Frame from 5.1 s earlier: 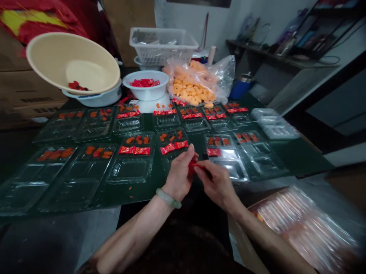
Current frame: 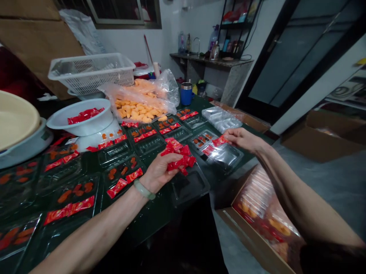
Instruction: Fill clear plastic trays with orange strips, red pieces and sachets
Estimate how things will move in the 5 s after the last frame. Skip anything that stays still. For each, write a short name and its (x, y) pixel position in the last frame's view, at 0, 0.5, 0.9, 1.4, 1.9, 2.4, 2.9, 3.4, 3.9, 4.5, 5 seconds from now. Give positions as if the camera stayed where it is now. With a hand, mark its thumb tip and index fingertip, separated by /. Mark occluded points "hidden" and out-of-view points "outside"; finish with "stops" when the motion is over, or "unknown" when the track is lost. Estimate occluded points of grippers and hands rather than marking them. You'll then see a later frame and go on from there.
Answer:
bunch of red sachets: (179, 156) (145, 160) (84, 192) outside hidden hidden hidden hidden hidden hidden hidden
red sachet: hidden hidden (166, 152) (164, 152) (36, 238) outside outside outside stops
left hand: (183, 158)/(179, 155) (146, 162)/(140, 156) (82, 195)/(74, 189) (1, 229)/outside unknown
right hand: (221, 138)/(229, 143) (210, 140)/(210, 141) (168, 154)/(169, 150) (167, 155)/(172, 152) (37, 242)/(47, 243) outside unknown

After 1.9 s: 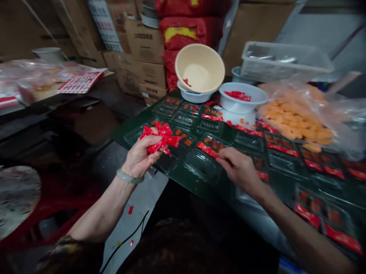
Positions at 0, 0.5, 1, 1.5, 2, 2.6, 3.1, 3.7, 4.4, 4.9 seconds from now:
bunch of red sachets: (161, 138) (124, 147) (144, 143) (137, 146) (133, 149) (123, 151) (138, 160) (132, 148) (146, 133) (137, 134)
red sachet: (212, 153) (168, 139) (167, 138) stops
red sachet: hidden hidden (166, 142) (173, 146) (174, 147) stops
red sachet: hidden hidden hidden hidden (150, 145) (144, 127) stops
red sachet: hidden hidden hidden hidden hidden hidden (152, 147) (148, 131) stops
left hand: (160, 140)/(155, 135) (125, 147)/(120, 146) (146, 142)/(143, 142) (144, 147)/(139, 148) (140, 147)/(138, 145) (131, 151)/(129, 149) (146, 161)/(146, 159) (136, 142)/(134, 143) (150, 126)/(151, 132) (141, 125)/(141, 133)
right hand: (219, 158)/(220, 163) (172, 140)/(171, 146) (152, 142)/(157, 147) (168, 148)/(166, 147) (144, 140)/(151, 146) (143, 128)/(143, 132) (140, 136)/(146, 139) (145, 139)/(145, 142) (168, 107)/(174, 109) (169, 105)/(166, 107)

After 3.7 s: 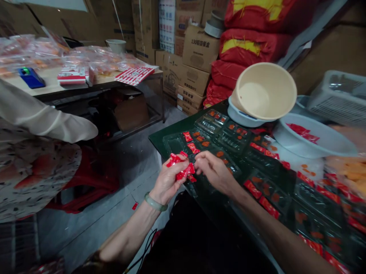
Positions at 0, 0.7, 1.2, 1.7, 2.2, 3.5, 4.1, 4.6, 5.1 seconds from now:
bunch of red sachets: (181, 167) (197, 153) (187, 150) (203, 157) (202, 152) (209, 156) (210, 149) (203, 151) (205, 146)
red sachet: hidden (225, 126) (208, 114) stops
red sachet: hidden hidden hidden hidden (207, 148) (218, 121) stops
left hand: (189, 163)/(183, 161) (206, 148)/(201, 151) (195, 142)/(190, 148) (215, 157)/(213, 158) (213, 150)/(211, 152) (219, 148)/(217, 147) (212, 138)/(213, 137) (207, 143)/(206, 141) (208, 139)/(210, 138)
right hand: (197, 161)/(194, 163) (226, 128)/(232, 132) (214, 119)/(210, 120) (202, 149)/(204, 150) (210, 139)/(213, 140) (236, 131)/(240, 136) (219, 156)/(219, 157) (236, 135)/(237, 135) unknown

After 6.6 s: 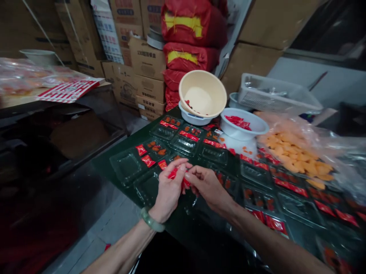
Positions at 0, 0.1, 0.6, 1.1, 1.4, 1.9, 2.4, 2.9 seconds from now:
bunch of red sachets: (178, 177) (183, 176) (173, 174) (162, 173) (161, 172) (162, 172) (161, 172) (159, 170)
left hand: (186, 164)/(186, 161) (191, 167)/(191, 166) (178, 164)/(178, 171) (166, 164)/(167, 171) (165, 164)/(165, 172) (167, 165)/(165, 172) (166, 165)/(164, 172) (164, 162)/(161, 170)
right hand: (184, 174)/(189, 182) (191, 176)/(196, 184) (195, 142)/(194, 145) (193, 139)/(195, 137) (196, 139)/(195, 138) (197, 133)/(197, 134) (197, 137)/(195, 136) (197, 138)/(195, 136)

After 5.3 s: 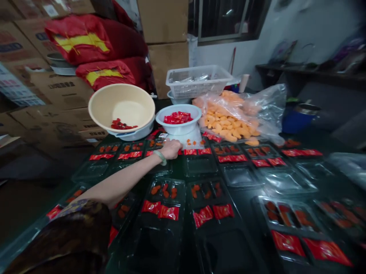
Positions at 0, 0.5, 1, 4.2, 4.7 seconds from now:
bunch of red sachets: (180, 152) (181, 132) hidden hidden hidden
left hand: (176, 154)/(179, 153) (175, 138)/(179, 132) (220, 217)/(224, 215) unknown

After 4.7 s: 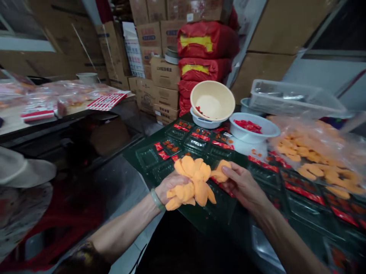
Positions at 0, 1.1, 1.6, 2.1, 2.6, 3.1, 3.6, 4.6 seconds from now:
bunch of orange strips: (190, 183) (156, 167) (163, 165) (158, 169) (157, 166) (169, 170) (169, 172) (168, 177)
orange strip: (221, 171) (167, 133) stops
orange strip: hidden hidden (172, 145) (176, 134) (171, 134) (167, 131) stops
orange strip: hidden hidden hidden hidden hidden (178, 154) (193, 143) (191, 142)
left hand: (190, 182)/(193, 176) (155, 165)/(160, 159) (162, 164)/(167, 156) (159, 167)/(165, 158) (160, 165)/(162, 157) (174, 167)/(173, 161) (173, 166)/(170, 161) (172, 166)/(172, 165)
right hand: (223, 167)/(224, 171) (170, 135)/(164, 131) (174, 141)/(179, 141) (175, 130)/(177, 130) (173, 132)/(175, 135) (182, 147)/(185, 152) (197, 142)/(196, 145) (206, 137)/(209, 134)

